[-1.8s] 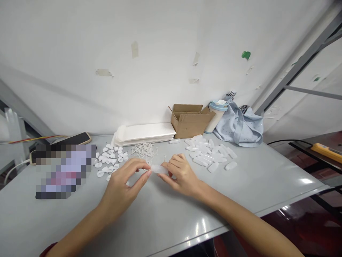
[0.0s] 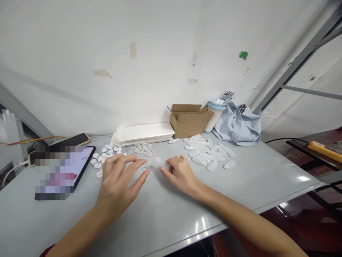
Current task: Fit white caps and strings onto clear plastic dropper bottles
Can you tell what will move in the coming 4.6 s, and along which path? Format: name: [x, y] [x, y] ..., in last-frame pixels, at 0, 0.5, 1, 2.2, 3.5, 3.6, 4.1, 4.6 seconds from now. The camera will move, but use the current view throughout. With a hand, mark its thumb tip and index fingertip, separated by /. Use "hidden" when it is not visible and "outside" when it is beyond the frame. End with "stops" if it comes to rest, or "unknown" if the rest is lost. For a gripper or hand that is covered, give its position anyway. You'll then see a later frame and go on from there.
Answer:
clear plastic dropper bottle: [157, 163] [155, 174] [143, 180] hidden hidden hidden hidden hidden
clear plastic dropper bottle: [174, 141] [174, 141] [174, 141] [174, 141] [174, 141] [174, 142] [173, 144] [152, 175]
short white string: [165, 160] [165, 160] [165, 160] [168, 164] [144, 169] [144, 169] [145, 166] [141, 168]
left hand: [145, 169]/[148, 162] [150, 180]/[152, 165] [143, 187]/[145, 172] [145, 176]/[148, 174] [144, 167]/[143, 164] [145, 168]/[147, 166] [146, 168]/[148, 170] [142, 165]/[144, 168]
right hand: [159, 170]/[166, 173] [149, 186]/[159, 182] [152, 186]/[152, 185] [174, 165]/[170, 160] [169, 156]/[166, 148] [174, 151]/[169, 143] [178, 148]/[171, 145] [153, 178]/[151, 166]

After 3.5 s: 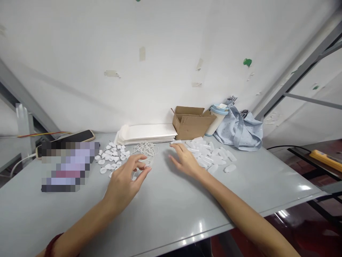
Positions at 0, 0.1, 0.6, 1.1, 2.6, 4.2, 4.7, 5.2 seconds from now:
clear plastic dropper bottle: [176, 142] [176, 143] [175, 145] [155, 172] [160, 173] [149, 170] [153, 177] [154, 178]
short white string: [148, 166] [148, 166] [149, 164] [147, 165] [157, 164] [137, 164] [141, 168] [143, 169]
left hand: [147, 166]/[146, 162] [148, 167]/[149, 165] [149, 166]/[150, 168] [145, 164]/[147, 166] [155, 174]/[156, 171] [144, 165]/[141, 179] [149, 171]/[146, 186] [149, 172]/[148, 187]
right hand: [171, 156]/[168, 148] [176, 152]/[171, 144] [179, 150]/[173, 146] [155, 176]/[154, 165] [160, 178]/[154, 170] unknown

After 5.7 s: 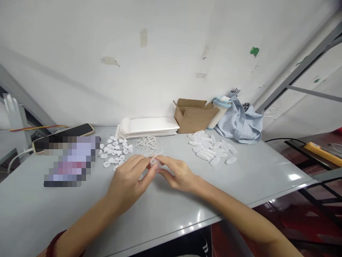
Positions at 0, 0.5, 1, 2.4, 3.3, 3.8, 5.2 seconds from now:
clear plastic dropper bottle: [156, 164] [157, 159] [153, 174] [150, 180] stops
short white string: [156, 155] [154, 155] [154, 159] hidden [146, 165] stops
left hand: [153, 164]/[153, 169] [152, 165]/[155, 155] [150, 178]/[149, 168] [151, 157]/[151, 160] [143, 150]/[144, 149] [147, 153]/[147, 153] [148, 153]/[147, 155]
right hand: [159, 172]/[152, 157] [157, 167]/[155, 154] [150, 176]/[151, 169] [176, 143]/[175, 144] [200, 150]/[194, 148] [203, 150]/[196, 148] [249, 139]/[250, 138]

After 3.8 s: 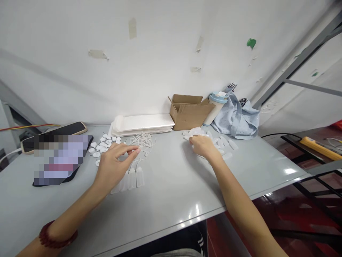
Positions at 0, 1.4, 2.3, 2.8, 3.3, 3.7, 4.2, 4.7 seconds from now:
clear plastic dropper bottle: hidden hidden [154, 158] [156, 156] [157, 160] [152, 161] [155, 160] [151, 170]
short white string: [138, 148] [139, 149] [147, 156] [152, 153] [151, 158] [143, 154] [155, 147] hidden
left hand: [140, 151]/[140, 151] [140, 151]/[140, 153] [146, 158]/[150, 157] [149, 165]/[158, 155] [152, 161]/[152, 161] [151, 160]/[153, 161] [155, 168]/[157, 153] [152, 175]/[153, 162]
right hand: [198, 147]/[192, 145] [245, 135]/[246, 134] [154, 163]/[150, 150] [155, 160]/[154, 148] [153, 165]/[154, 156] [154, 169]/[149, 155] [152, 164]/[156, 154] [161, 162]/[167, 165]

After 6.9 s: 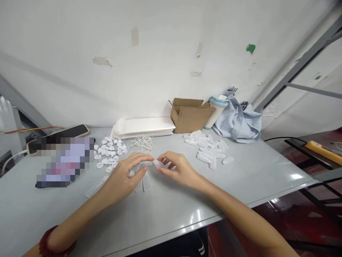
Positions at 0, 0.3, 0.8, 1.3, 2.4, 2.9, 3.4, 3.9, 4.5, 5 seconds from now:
clear plastic dropper bottle: [159, 165] [160, 164] [158, 163] [158, 165] [156, 174] [154, 180] stops
short white string: [143, 163] [154, 159] [153, 158] [155, 150] [156, 152] [154, 160] [153, 162] stops
left hand: [146, 165]/[154, 161] [147, 169]/[157, 162] [146, 171]/[158, 167] [146, 169]/[155, 164] [156, 177]/[159, 164] [155, 182]/[157, 173] [153, 183]/[155, 173] [143, 160]/[146, 157] [148, 157]/[150, 153] [134, 149]/[135, 150]
right hand: [157, 169]/[156, 164] [157, 167]/[157, 161] [157, 168]/[153, 157] [156, 166]/[156, 159] [154, 172]/[154, 168] [153, 176]/[153, 177] [152, 176]/[153, 175] [154, 176]/[155, 178] [171, 153]/[168, 153] [193, 142]/[187, 140]

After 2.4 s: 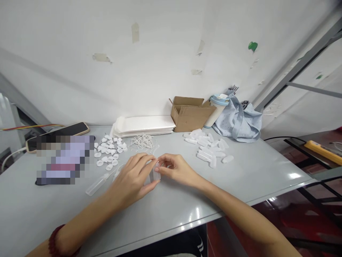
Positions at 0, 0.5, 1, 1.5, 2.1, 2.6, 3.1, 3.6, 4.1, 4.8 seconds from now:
clear plastic dropper bottle: [157, 172] [154, 178] stops
clear plastic dropper bottle: hidden hidden hidden hidden hidden [189, 140] [168, 152] [158, 165] [155, 167] [159, 165]
short white string: [156, 151] [155, 159] [153, 161] [151, 163] [151, 163] [151, 163] [151, 163] hidden hidden hidden
short white string: hidden hidden hidden hidden hidden [133, 148] [138, 160] [143, 166] [145, 167] [153, 151]
left hand: [156, 175]/[160, 163] [155, 180]/[157, 172] [153, 181]/[155, 172] [144, 158]/[147, 156] [148, 155]/[150, 151] [134, 147]/[135, 148] [144, 153]/[143, 151] [154, 160]/[153, 164] [154, 160]/[153, 165] [152, 168]/[157, 161]
right hand: [154, 170]/[154, 167] [153, 174]/[153, 175] [153, 174]/[153, 173] [154, 174]/[155, 176] [171, 151]/[168, 152] [193, 141]/[188, 138] [169, 153]/[163, 149] [158, 170]/[152, 162] [158, 171]/[152, 164] [159, 164]/[155, 157]

